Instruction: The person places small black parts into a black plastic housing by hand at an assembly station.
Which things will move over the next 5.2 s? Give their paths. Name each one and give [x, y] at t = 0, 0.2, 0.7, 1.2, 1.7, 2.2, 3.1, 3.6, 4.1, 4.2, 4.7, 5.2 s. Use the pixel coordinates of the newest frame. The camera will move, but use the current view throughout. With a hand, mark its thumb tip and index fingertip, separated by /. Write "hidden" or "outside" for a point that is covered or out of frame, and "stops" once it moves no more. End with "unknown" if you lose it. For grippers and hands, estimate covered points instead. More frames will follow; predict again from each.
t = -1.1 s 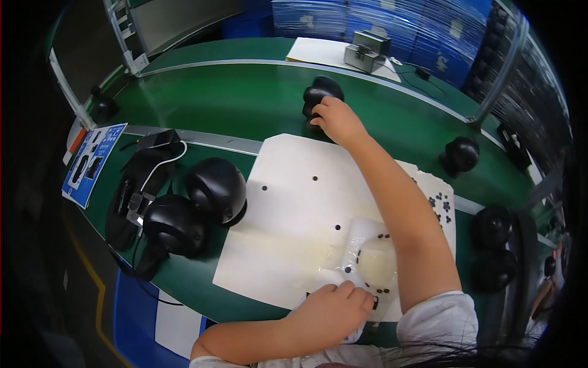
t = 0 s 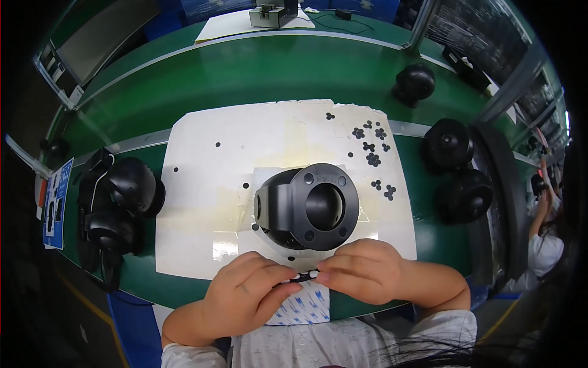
white 3M adhesive backing sheet: [301, 302] [304, 300] [303, 298] [304, 295] [304, 295] [304, 295] [304, 295] [333, 313] [503, 302] [493, 303] [444, 282] [466, 303]
small round black adhesive pad: hidden hidden hidden hidden [354, 155] [359, 175] hidden hidden hidden hidden hidden hidden
left hand: [294, 286]/[294, 271] [293, 287]/[294, 271] [289, 282]/[288, 272] [284, 275]/[294, 264] [273, 278]/[286, 270] [272, 278]/[282, 270] [279, 277]/[285, 269] [310, 318]/[321, 313] [336, 333]/[364, 329] [337, 330]/[367, 326] [332, 320]/[357, 313] [339, 323]/[361, 317]
right hand: [329, 283]/[320, 271] [335, 280]/[326, 267] [336, 290]/[328, 280] [350, 220]/[355, 191] [352, 193]/[357, 157] [356, 203]/[357, 179] [322, 201]/[323, 197] [350, 310]/[340, 279] [502, 357]/[506, 350] [496, 352]/[500, 350] [464, 297]/[473, 299] [515, 274]/[520, 261]

